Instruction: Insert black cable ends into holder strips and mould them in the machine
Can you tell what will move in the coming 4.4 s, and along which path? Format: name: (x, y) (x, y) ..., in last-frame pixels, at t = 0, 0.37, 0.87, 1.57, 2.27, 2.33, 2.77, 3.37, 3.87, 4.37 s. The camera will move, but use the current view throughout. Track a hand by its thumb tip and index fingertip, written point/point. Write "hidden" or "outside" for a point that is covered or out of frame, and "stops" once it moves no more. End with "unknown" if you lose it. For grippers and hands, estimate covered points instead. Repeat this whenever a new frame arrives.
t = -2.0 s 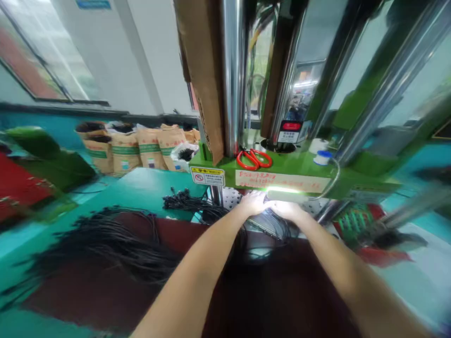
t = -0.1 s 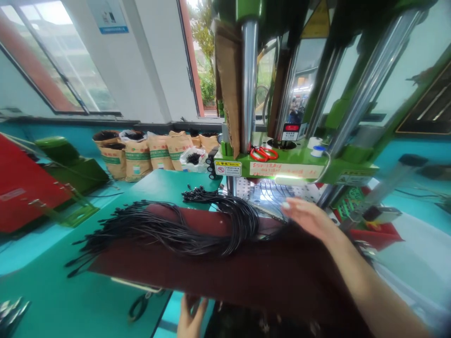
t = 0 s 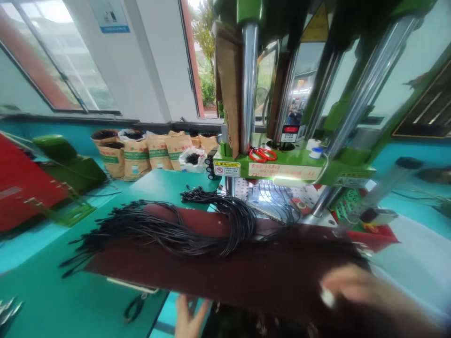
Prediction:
bunch of black cables with metal plugs: (303, 235) (303, 235) (303, 235) (303, 235) (303, 235) (303, 235) (303, 235) (309, 244) (324, 252) (402, 334)
left hand: (205, 294)/(195, 287) (206, 290)/(198, 280) (209, 288)/(197, 278) (208, 289)/(196, 279) (207, 293)/(194, 281) (205, 294)/(192, 281) outside/(265, 326) (293, 254)/(294, 241) (307, 251)/(307, 253) outside
right hand: (334, 280)/(325, 280) outside/(374, 304) (358, 313)/(367, 280) (363, 322)/(368, 324) (362, 325)/(363, 319) unknown

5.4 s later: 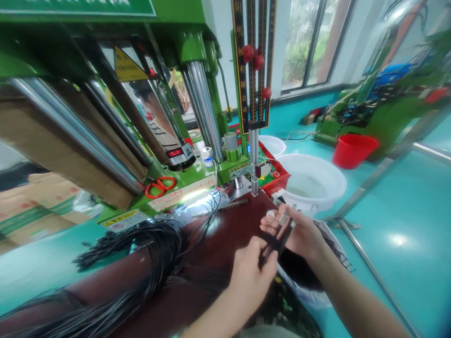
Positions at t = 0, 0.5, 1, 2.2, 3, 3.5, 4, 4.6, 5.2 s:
metal holder strip: (235, 205) (235, 205) (235, 205) (235, 205) (226, 212) (247, 217) (244, 217) stops
bunch of black cables with metal plugs: (275, 246) (278, 249) (274, 252) (257, 259) (211, 263) (233, 264) (234, 263) (229, 258) (228, 259)
left hand: (271, 250)/(267, 257) (283, 252)/(273, 265) (267, 237)/(277, 243) (285, 244)/(284, 249) (232, 235)/(232, 241) (253, 234)/(253, 238) (255, 236)/(254, 241) (252, 232)/(247, 239) (251, 232)/(246, 240)
right hand: (289, 208)/(288, 218) (289, 223)/(277, 215) (276, 222)/(262, 218) (250, 232)/(239, 238) (241, 215)/(237, 214) (257, 220)/(257, 232) (252, 227)/(252, 234) (254, 227)/(249, 223) (252, 232)/(249, 223)

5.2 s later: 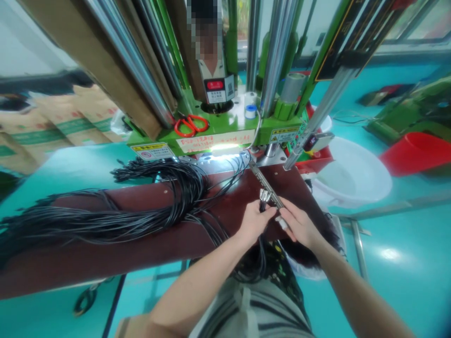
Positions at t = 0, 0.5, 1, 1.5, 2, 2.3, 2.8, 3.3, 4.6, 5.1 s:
metal holder strip: (268, 188) (271, 186) (266, 193) (269, 194) (264, 196) (268, 196) (263, 199) (261, 202) (278, 200) (264, 187)
bunch of black cables with metal plugs: (261, 230) (258, 234) (259, 237) (256, 238) (255, 239) (256, 239) (253, 242) (251, 246) (261, 245) (256, 226)
left hand: (279, 207)/(269, 212) (271, 200)/(263, 206) (271, 205)/(265, 211) (258, 197)/(256, 205) (262, 200)/(257, 207) (254, 195)/(252, 204) (256, 196)/(253, 207) (247, 196)/(244, 215) (238, 199)/(237, 207) (225, 200)/(221, 207)
right hand: (280, 208)/(275, 197) (284, 204)/(277, 195) (279, 210)/(273, 198) (282, 207)/(274, 198) (278, 213)/(271, 201) (282, 210)/(273, 201) (278, 215)/(270, 204) (281, 217)/(271, 207) (295, 215)/(285, 207) (279, 198)/(282, 198)

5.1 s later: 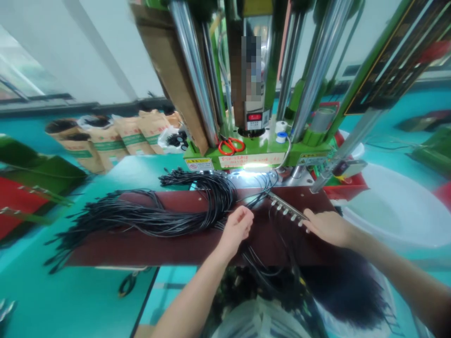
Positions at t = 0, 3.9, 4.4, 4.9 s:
bunch of black cables: (258, 192) (263, 177) (261, 174) (271, 189)
left hand: (254, 213)/(249, 220) (258, 167)/(258, 164) (258, 161)/(264, 160) (276, 171)/(278, 175)

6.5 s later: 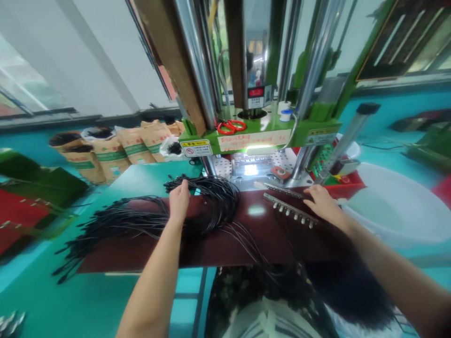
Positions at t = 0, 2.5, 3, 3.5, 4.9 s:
bunch of black cables with metal plugs: (285, 246) (266, 197) stops
right hand: (306, 199)/(304, 195) (269, 165)/(269, 172) (268, 163)/(266, 163) (263, 164)/(261, 164) (258, 162)/(254, 164)

